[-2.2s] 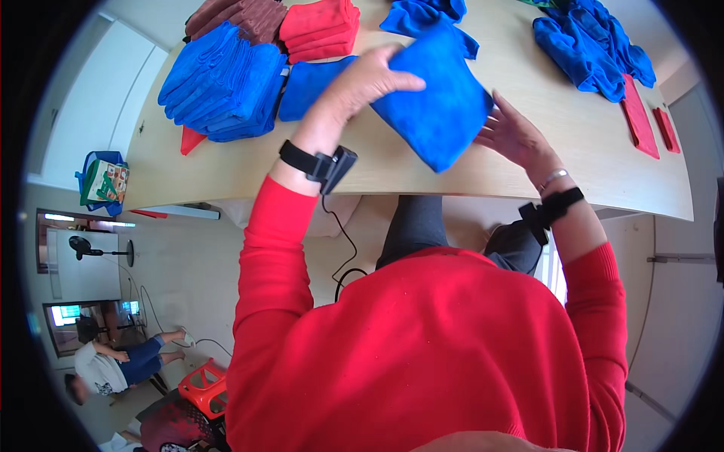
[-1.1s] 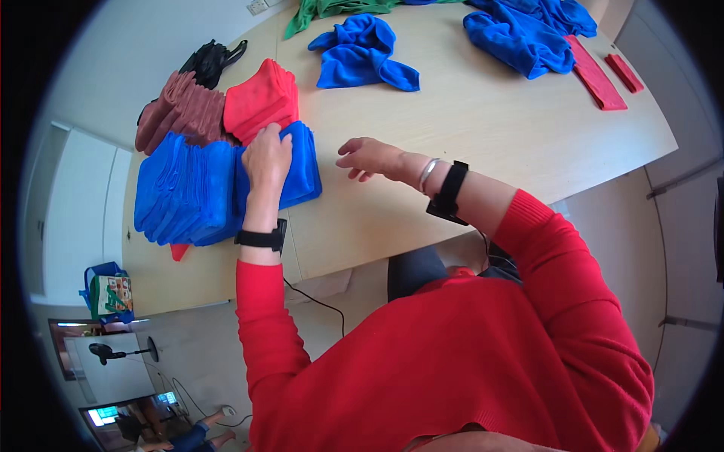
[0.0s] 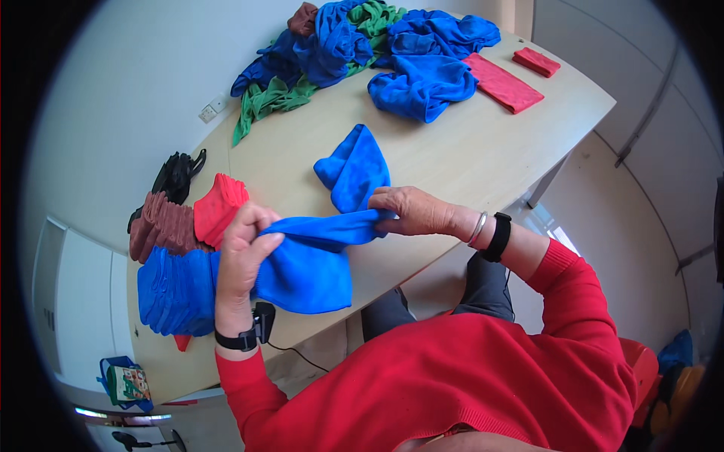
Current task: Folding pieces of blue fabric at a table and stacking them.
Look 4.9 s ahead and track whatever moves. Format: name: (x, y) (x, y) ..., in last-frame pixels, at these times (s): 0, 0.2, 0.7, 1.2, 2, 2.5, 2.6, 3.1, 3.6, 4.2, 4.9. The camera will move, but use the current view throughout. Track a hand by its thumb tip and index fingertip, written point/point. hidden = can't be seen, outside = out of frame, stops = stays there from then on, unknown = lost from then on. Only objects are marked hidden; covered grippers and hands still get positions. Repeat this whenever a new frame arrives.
blue cloth: (227, 232) (218, 219) stops
blue cloth: (328, 232) (313, 235) (345, 162) (370, 136) (377, 189) (372, 179) (378, 180) (393, 176) (383, 140) (375, 144) (385, 141)
left hand: (279, 238)/(265, 232) (204, 198)/(193, 199) (184, 134)/(181, 129) (229, 211)/(230, 205) (267, 279)/(255, 285) (263, 268)/(256, 268) (266, 270)/(258, 268) (245, 258)/(245, 260) (380, 148)/(372, 142) (378, 165)/(373, 157) (400, 169)/(396, 158)
right hand: (383, 228)/(378, 217) (405, 238)/(396, 227) (483, 107)/(479, 100) (522, 117)/(519, 110) (549, 151)/(539, 147) (530, 152)/(527, 162) (532, 155)/(531, 165) (540, 148)/(538, 154) (388, 151)/(389, 147) (386, 158)/(387, 163) (400, 150)/(397, 169)

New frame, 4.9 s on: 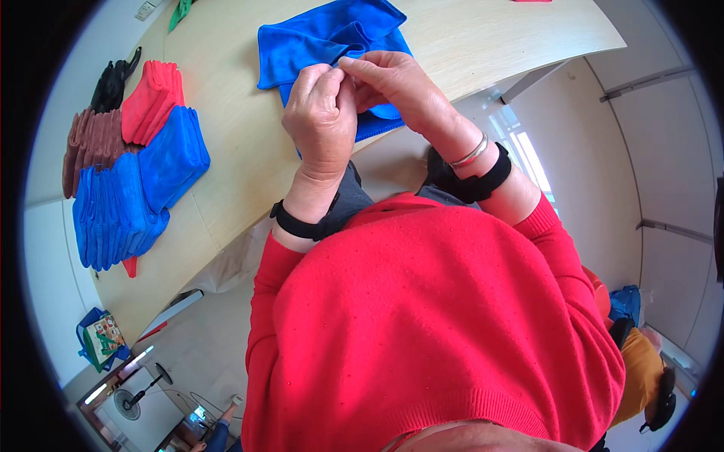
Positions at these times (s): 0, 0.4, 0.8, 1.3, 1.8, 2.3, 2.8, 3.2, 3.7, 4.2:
blue cloth: (334, 47) (342, 79) (317, 42) (304, 33) outside (289, 57) (295, 44) (309, 66) (308, 75) (311, 74)
left hand: (347, 78)/(343, 68) (318, 116)/(310, 110) (223, 118)/(225, 116) (119, 29)/(123, 24) (152, 64)/(152, 53) (225, 170)/(222, 166) (260, 12)/(259, 17) outside outside outside
right hand: (348, 59)/(345, 76) (357, 22)/(357, 37) outside unknown

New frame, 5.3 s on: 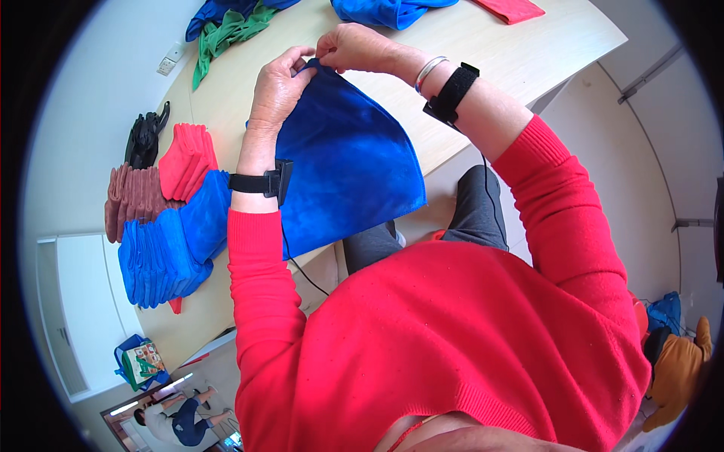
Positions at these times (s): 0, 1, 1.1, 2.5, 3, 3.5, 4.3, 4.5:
blue cloth: (339, 160) (293, 111) (287, 111) (285, 99) (291, 126) (308, 130) (337, 146) (338, 146)
left hand: (316, 69)/(313, 61) (132, 96)/(131, 87) (124, 99)/(123, 90) (236, 187)/(239, 180) (254, 213)/(253, 207) (238, 182)/(242, 178) (249, 131)/(247, 130) (249, 131)/(247, 132)
right hand: (321, 61)/(320, 62) (421, 51)/(422, 48) (424, 24)/(426, 24) (374, 82)/(371, 76) (392, 117)/(381, 112) (379, 88)/(382, 92) (351, 46)/(361, 52) (351, 45)/(360, 50)

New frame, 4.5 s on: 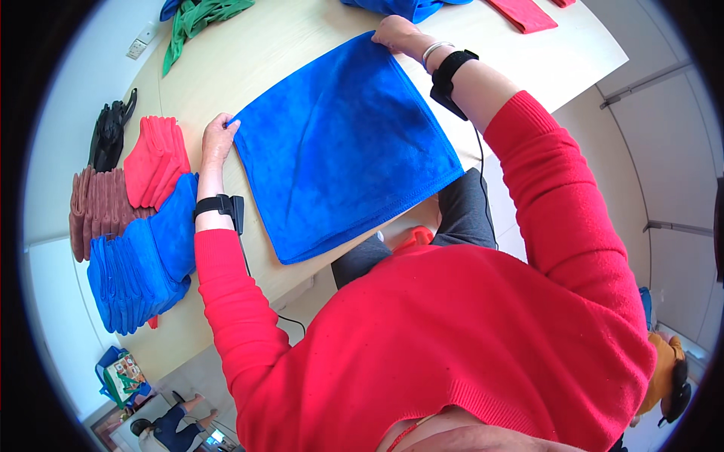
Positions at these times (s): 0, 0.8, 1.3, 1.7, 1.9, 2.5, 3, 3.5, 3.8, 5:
blue cloth: (343, 147) (338, 152) (344, 157) (355, 173) (354, 186) (363, 199) (363, 202) (361, 201) (362, 199) (363, 186)
left hand: (238, 121)/(235, 121) (268, 123)/(260, 107) (269, 131)/(262, 110) (343, 248)/(346, 226) (345, 258)/(346, 242) (336, 260)/(334, 258) (333, 259)/(331, 259) (338, 266)/(338, 263) (318, 265)/(319, 259) (262, 183)/(254, 179)
right hand: (373, 33)/(381, 40) (354, 139)/(336, 123) (435, 168)/(426, 160) (451, 169)/(445, 163) (437, 184)/(429, 177) (414, 221)/(408, 208) (404, 223)/(397, 217) (414, 228)/(406, 225) (412, 225)/(404, 224) (405, 145)/(393, 123)

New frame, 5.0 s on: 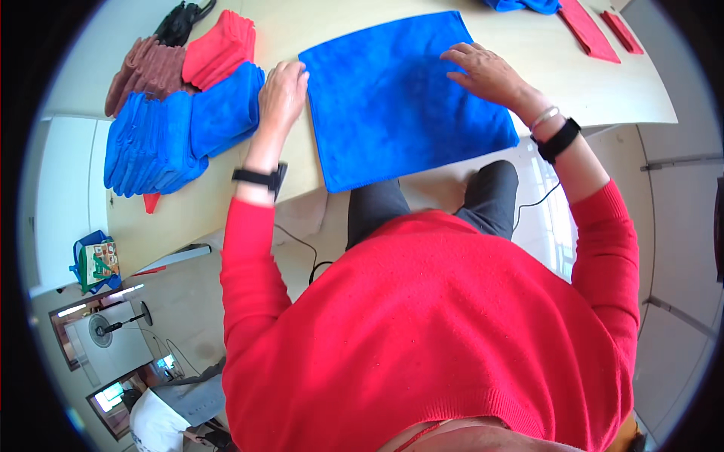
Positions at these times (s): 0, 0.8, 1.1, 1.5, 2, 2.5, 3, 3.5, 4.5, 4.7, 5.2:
blue cloth: (398, 102) (386, 83) (393, 83) (390, 86) (390, 97) (390, 86) (384, 79) (390, 81) (391, 71) (390, 73) (393, 87)
left hand: (307, 75)/(301, 72) (331, 27)/(321, 13) (330, 38)/(317, 22) (347, 92)/(346, 62) (348, 154)/(356, 129) (345, 135)/(347, 133) (320, 149)/(324, 146) (291, 90)/(293, 80) (308, 93)/(290, 81) (308, 103)/(291, 88) (317, 110)/(300, 86)
right hand: (446, 74)/(439, 54) (370, 41)/(370, 16) (428, 22)/(435, 4) (435, 79)/(428, 52) (430, 132)/(418, 98) (402, 142)/(396, 105) (476, 117)/(467, 108) (475, 54)/(470, 53) (477, 76)/(481, 64) (477, 79)/(482, 64) (481, 86)/(486, 58)

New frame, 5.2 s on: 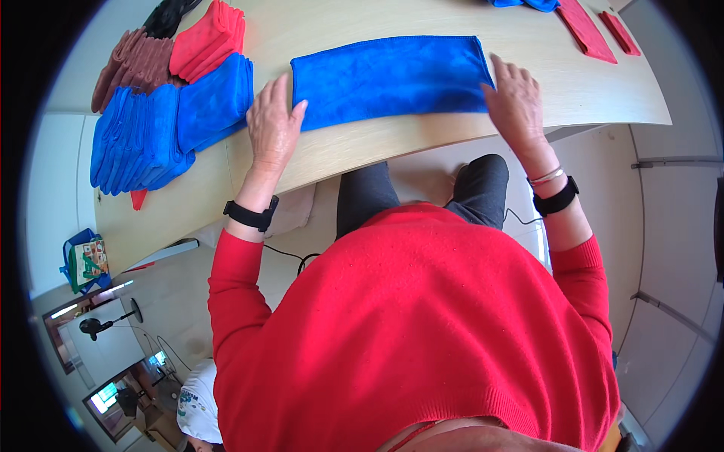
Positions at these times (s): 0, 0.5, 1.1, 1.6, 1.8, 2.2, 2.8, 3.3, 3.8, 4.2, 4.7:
blue cloth: (390, 79) (395, 79) (392, 79) (390, 78) (402, 75) (448, 86) (456, 85) (456, 87) (449, 85) (390, 90) (383, 107)
left hand: (310, 102)/(294, 76) (317, 105)/(297, 90) (318, 77)/(321, 73) (320, 53)/(324, 40) (347, 32)/(348, 19) (467, 58)/(458, 45) (439, 86)/(438, 52) (469, 72)/(465, 47) (435, 44)/(440, 21) (296, 98)/(297, 88) (302, 82)/(287, 72)
right hand: (481, 82)/(487, 54) (376, 121)/(378, 80) (388, 71)/(390, 44) (396, 82)/(392, 56) (405, 121)/(399, 93) (406, 147)/(405, 122) (443, 144)/(445, 117) (486, 87)/(503, 74) (472, 76)/(482, 45) (340, 121)/(330, 86) (426, 103)/(426, 73)

